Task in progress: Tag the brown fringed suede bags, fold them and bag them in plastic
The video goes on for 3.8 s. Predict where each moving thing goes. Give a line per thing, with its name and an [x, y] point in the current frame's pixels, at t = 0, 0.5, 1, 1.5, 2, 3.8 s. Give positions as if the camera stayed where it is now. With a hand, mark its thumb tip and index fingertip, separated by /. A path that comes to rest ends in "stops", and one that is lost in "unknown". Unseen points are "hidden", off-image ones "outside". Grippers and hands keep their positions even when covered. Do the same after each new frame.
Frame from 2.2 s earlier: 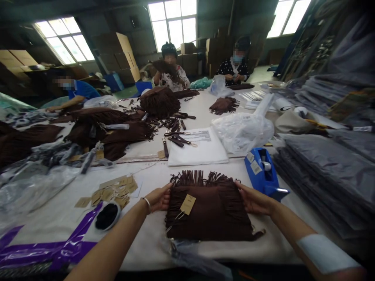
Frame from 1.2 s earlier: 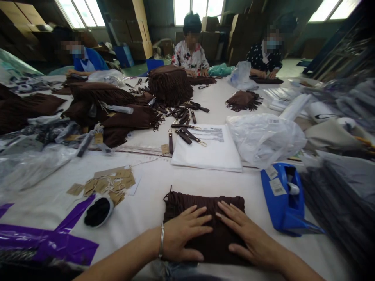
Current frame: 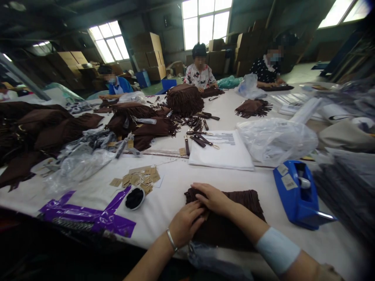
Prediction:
translucent plastic packaging bag: [220, 149] [220, 149] [220, 149] [220, 149] [222, 147] [224, 172]
brown strap with metal clasp: [206, 140] [206, 140] [206, 140] [206, 140] [206, 140] [210, 152]
left hand: [201, 219]/[207, 211] [196, 205]/[199, 198] [172, 205]/[176, 202] [163, 176]/[164, 173] [209, 154]/[209, 156] [198, 189]/[198, 186]
right hand: [199, 198]/[193, 188] [208, 207]/[201, 200] [201, 216]/[194, 204] [202, 214]/[195, 201] [199, 212]/[194, 201] unknown

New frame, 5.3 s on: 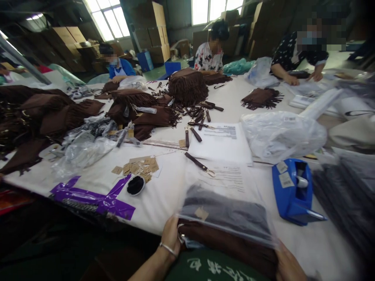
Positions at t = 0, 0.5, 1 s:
brown fringed suede bag: [226, 226] [225, 232] [222, 211]
translucent plastic packaging bag: [224, 205] [226, 219] [225, 203]
left hand: [183, 213]/[186, 210] [183, 247]/[189, 244] [189, 228]/[191, 234]

